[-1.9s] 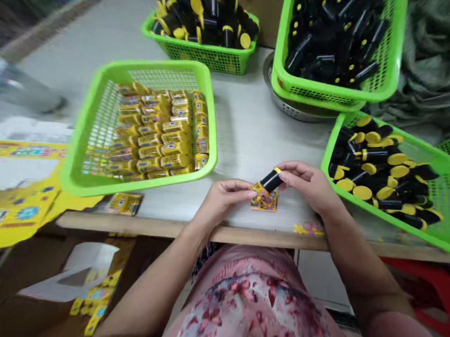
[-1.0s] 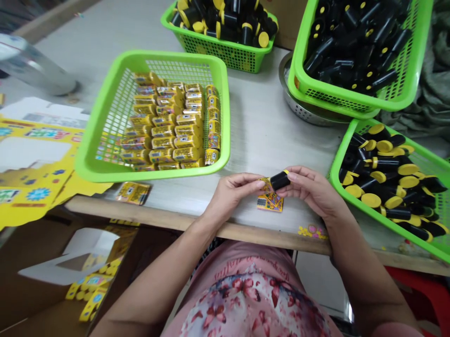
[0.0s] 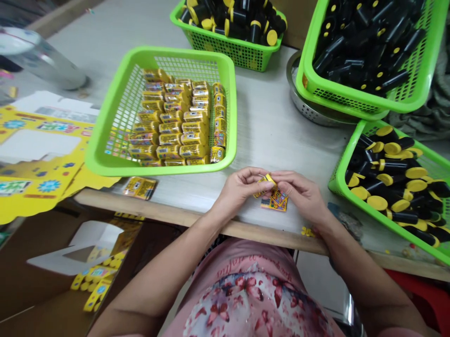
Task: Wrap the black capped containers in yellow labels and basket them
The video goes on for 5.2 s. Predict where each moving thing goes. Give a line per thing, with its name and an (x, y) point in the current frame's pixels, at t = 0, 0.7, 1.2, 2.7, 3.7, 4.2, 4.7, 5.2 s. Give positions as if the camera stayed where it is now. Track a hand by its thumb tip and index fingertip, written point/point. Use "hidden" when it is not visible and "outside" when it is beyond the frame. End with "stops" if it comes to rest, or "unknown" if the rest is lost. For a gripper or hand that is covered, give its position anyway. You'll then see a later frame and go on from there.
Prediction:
black container with yellow cap: (267, 182) (273, 182) (274, 185) (266, 183) (203, 93) hidden hidden hidden
yellow printed label sleeve: (264, 184) (271, 184) (273, 187) (267, 185) (202, 93) hidden hidden hidden
yellow printed label sleeve: hidden hidden hidden hidden hidden (276, 192) (276, 192) (269, 185)
left hand: (275, 186)/(269, 176) (274, 188)/(273, 174) (274, 176)/(280, 184) (273, 189)/(273, 180) (266, 185)/(270, 181) (266, 175)/(264, 171) (280, 190)/(274, 197) (279, 191)/(265, 186)
right hand: (279, 185)/(273, 184) (279, 183)/(277, 176) (272, 195)/(279, 165) (276, 199)/(257, 178) (200, 99)/(195, 96) (284, 198)/(276, 193) (294, 197)/(286, 183) (403, 148)/(384, 141)

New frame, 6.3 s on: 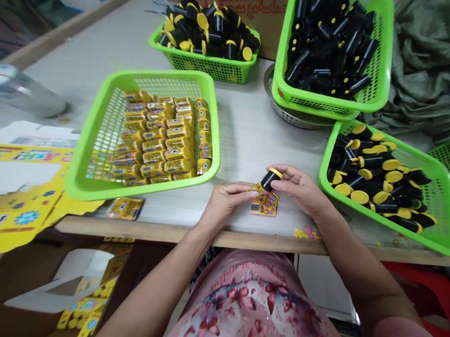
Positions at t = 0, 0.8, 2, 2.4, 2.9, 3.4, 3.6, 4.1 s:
black container with yellow cap: (271, 180) (259, 180) (255, 187) (255, 180) (255, 189) (252, 191) (250, 187) (195, 105)
yellow printed label sleeve: (258, 192) (251, 192) (254, 189) (254, 182) (256, 191) (255, 193) (254, 188) (205, 107)
left hand: (260, 194)/(257, 193) (257, 189)/(253, 184) (261, 197)/(257, 186) (259, 187)/(251, 178) (256, 185)/(263, 190) (261, 193)/(256, 185) (259, 191)/(254, 184) (232, 183)/(246, 177)
right hand: (270, 186)/(268, 171) (266, 186)/(259, 173) (261, 186)/(260, 176) (250, 198)/(258, 165) (258, 199)/(256, 170) (254, 202)/(247, 177) (257, 202)/(244, 176) (204, 115)/(193, 101)

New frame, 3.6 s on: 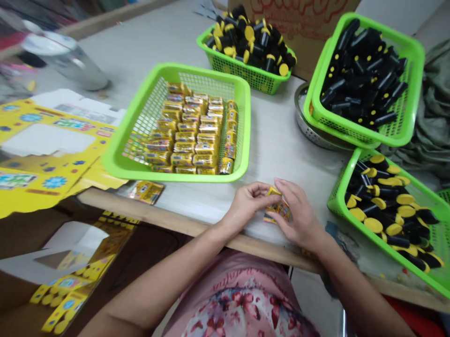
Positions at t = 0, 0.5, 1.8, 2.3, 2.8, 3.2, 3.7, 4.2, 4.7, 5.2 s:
black container with yellow cap: (275, 195) (244, 113) hidden hidden hidden hidden hidden hidden hidden hidden
yellow printed label sleeve: (275, 197) (246, 112) hidden hidden hidden hidden hidden hidden hidden hidden
black container with yellow cap: hidden hidden hidden hidden hidden hidden hidden hidden (375, 174) (312, 205)
left hand: (284, 201)/(278, 193) (265, 188)/(270, 184) (273, 189)/(270, 184) (285, 199)/(282, 198) (344, 253)/(343, 259) (281, 188)/(277, 196) (286, 219)/(279, 219) (293, 213)/(283, 207) (290, 214)/(283, 208) (290, 217)/(285, 209)
right hand: (276, 210)/(276, 184) (251, 122)/(243, 109) (284, 218)/(277, 214) (283, 216)/(277, 210) (352, 252)/(344, 245) (305, 240)/(301, 225) (285, 221)/(278, 211) (384, 180)/(378, 178) (369, 178)/(374, 176) (315, 211)/(306, 198)

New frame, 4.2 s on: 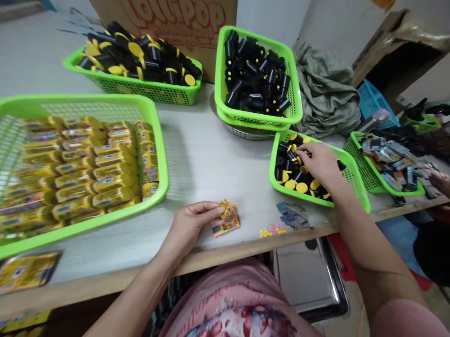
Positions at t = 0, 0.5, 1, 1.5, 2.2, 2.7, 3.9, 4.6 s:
black container with yellow cap: hidden (295, 150) (242, 197) (227, 198) (219, 195) (216, 205) (211, 208) (198, 199)
yellow printed label sleeve: (226, 210) (226, 212) (227, 211) (214, 210) (209, 207) (214, 209) (211, 210) (199, 200)
left hand: (229, 212)/(223, 210) (226, 214)/(223, 211) (227, 216)/(225, 210) (225, 213)/(221, 202) (218, 206)/(218, 199) (220, 211)/(222, 205) (211, 206)/(219, 206) (201, 210)/(200, 192)
right hand: (299, 152)/(296, 152) (293, 154)/(296, 151) (244, 201)/(236, 193) (231, 204)/(221, 195) (224, 207)/(219, 181) (222, 205)/(218, 194) (219, 215)/(209, 187) (221, 193)/(192, 195)

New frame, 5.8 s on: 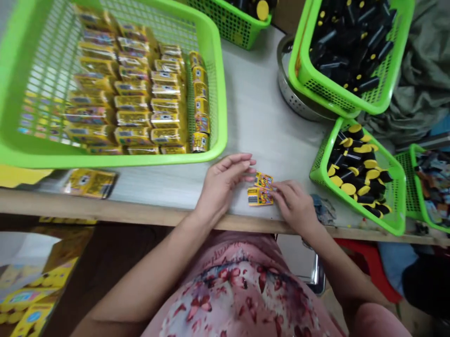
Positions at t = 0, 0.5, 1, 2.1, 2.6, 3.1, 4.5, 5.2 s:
black container with yellow cap: hidden hidden hidden hidden (348, 151) (275, 168) (264, 175) (264, 185)
yellow printed label sleeve: (263, 183) (263, 183) (263, 201) (274, 191) (264, 180) (264, 178) (259, 178) (262, 187)
left hand: (253, 163)/(251, 158) (257, 179)/(252, 184) (272, 201)/(264, 213) (281, 192)/(271, 190) (268, 185)/(262, 177) (267, 182)/(262, 175) (272, 183)/(263, 174) (269, 183)/(265, 178)
right hand: (274, 193)/(269, 189) (274, 208)/(262, 203) (271, 215)/(266, 203) (342, 162)/(335, 161) (347, 156)/(355, 138) (285, 168)/(280, 160) (262, 182)/(267, 161) (259, 195)/(269, 167)

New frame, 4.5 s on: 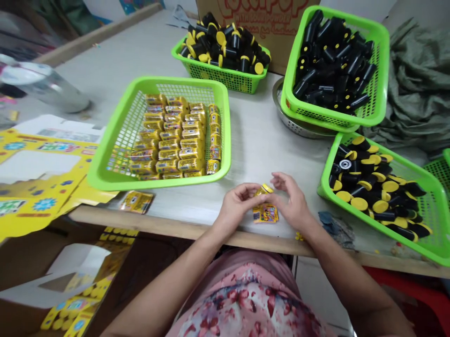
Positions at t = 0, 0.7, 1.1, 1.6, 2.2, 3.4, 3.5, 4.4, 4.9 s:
black container with yellow cap: (264, 191) (263, 200) (250, 193) (196, 103) hidden hidden hidden hidden hidden
yellow printed label sleeve: (261, 194) (262, 202) (252, 194) (198, 104) hidden hidden hidden hidden hidden
black container with yellow cap: hidden hidden hidden hidden hidden hidden hidden (386, 138) (280, 190)
yellow printed label sleeve: hidden hidden hidden hidden (253, 212) (270, 204) (269, 197) (268, 205) (269, 206)
left hand: (270, 198)/(264, 190) (266, 198)/(265, 194) (260, 200)/(258, 190) (242, 190)/(251, 186) (241, 184)/(243, 179) (273, 206)/(266, 204) (272, 202)/(266, 201) (269, 209)/(265, 206) (270, 211)/(268, 205)
right hand: (263, 197)/(268, 178) (261, 210)/(262, 183) (264, 209)/(242, 193) (202, 107)/(200, 102) (255, 181)/(251, 180) (368, 149)/(366, 140) (363, 144)/(362, 134) (371, 139)/(379, 126) (280, 192)/(277, 181)

